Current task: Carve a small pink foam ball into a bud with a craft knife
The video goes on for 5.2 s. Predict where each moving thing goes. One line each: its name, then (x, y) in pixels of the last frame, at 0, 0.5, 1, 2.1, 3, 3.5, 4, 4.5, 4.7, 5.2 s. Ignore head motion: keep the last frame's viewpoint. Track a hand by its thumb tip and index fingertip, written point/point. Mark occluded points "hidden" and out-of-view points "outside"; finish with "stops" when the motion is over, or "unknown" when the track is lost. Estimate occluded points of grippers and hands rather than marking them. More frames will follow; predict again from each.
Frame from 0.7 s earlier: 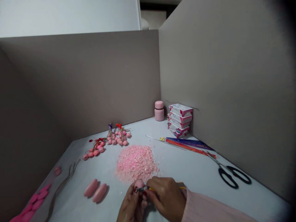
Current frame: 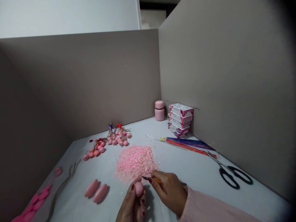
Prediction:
small pink foam ball: (139, 189) (139, 189) (139, 187) (141, 189) (142, 191) (142, 192) (141, 188) (144, 192) (140, 189) (140, 189)
yellow-handled craft knife: (161, 182) (162, 181) (161, 185) (160, 185) (160, 186) (162, 188) (161, 189) (165, 177) (161, 190) (161, 189)
left hand: (139, 187)/(140, 180) (144, 190)/(140, 180) (140, 187)/(138, 181) (142, 187)/(140, 182) unknown
right hand: (150, 177)/(154, 186) (151, 177)/(154, 186) (150, 183)/(153, 190) (150, 183)/(153, 191) (148, 185)/(153, 192) (150, 187)/(154, 196) (149, 190)/(153, 199) (153, 176)/(156, 185) (148, 190)/(153, 199) (149, 188)/(153, 197)

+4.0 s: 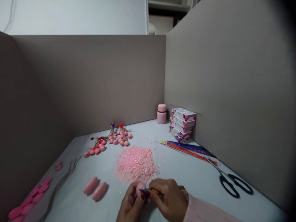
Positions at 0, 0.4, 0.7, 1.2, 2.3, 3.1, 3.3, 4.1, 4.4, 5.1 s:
yellow-handled craft knife: (161, 191) (165, 180) (160, 192) (161, 192) (160, 194) (161, 193) (161, 191) (164, 181) stops
left hand: (144, 191)/(145, 191) (145, 193)/(147, 190) (144, 191)/(144, 188) (143, 191)/(143, 190) (144, 191)/(143, 195) (145, 193)/(143, 191) (144, 193)/(143, 190) (155, 213)/(159, 210) (158, 218)/(161, 213) (159, 212)/(160, 211)
right hand: (149, 191)/(152, 200) (153, 178)/(156, 187) (148, 191)/(152, 200) (149, 189)/(152, 199) (148, 192)/(151, 200) (149, 190)/(153, 200) (149, 187)/(153, 198) (155, 175)/(157, 181) (154, 175)/(156, 182) (154, 177)/(155, 184)

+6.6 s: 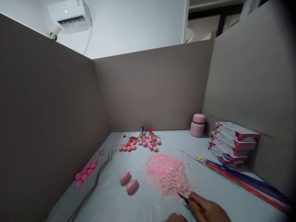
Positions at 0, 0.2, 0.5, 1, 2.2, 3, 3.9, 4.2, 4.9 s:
small pink foam ball: hidden hidden hidden outside (175, 201) (178, 201) stops
yellow-handled craft knife: hidden hidden (204, 211) (205, 211) (202, 216) (202, 215) (203, 216) (201, 213) (202, 217)

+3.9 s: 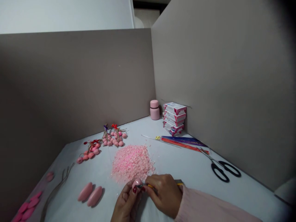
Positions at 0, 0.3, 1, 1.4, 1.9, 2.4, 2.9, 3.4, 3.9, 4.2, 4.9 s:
yellow-handled craft knife: (158, 186) (157, 184) (157, 187) (157, 186) (157, 187) (157, 186) (160, 179) (158, 186) (158, 185) (162, 176) (157, 186)
right hand: (145, 186)/(149, 193) (147, 181)/(150, 188) (145, 189)/(149, 196) (146, 182)/(149, 190) (145, 188)/(149, 196) (146, 186)/(149, 194) (149, 175)/(151, 184) (145, 187)/(149, 193) (146, 185)/(149, 191) (151, 173)/(153, 180) (145, 186)/(148, 194)

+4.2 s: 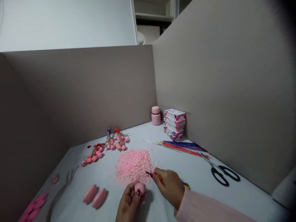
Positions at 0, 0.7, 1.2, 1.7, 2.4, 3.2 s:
yellow-handled craft knife: (164, 179) (159, 189) (159, 189) (160, 185) (159, 189) (159, 189)
right hand: (153, 176)/(155, 183) (147, 188)/(151, 196) (148, 188)/(151, 196) (150, 183)/(153, 191) (146, 189)/(151, 197) (149, 187)/(152, 195)

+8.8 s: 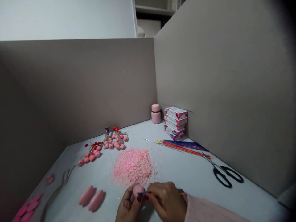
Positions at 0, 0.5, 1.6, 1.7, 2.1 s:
yellow-handled craft knife: (160, 194) (163, 184) (161, 186) (160, 191) (160, 191)
right hand: (148, 193)/(152, 203) (151, 180)/(155, 190) (151, 181)/(153, 190) (148, 190)/(152, 199) (147, 192)/(152, 200)

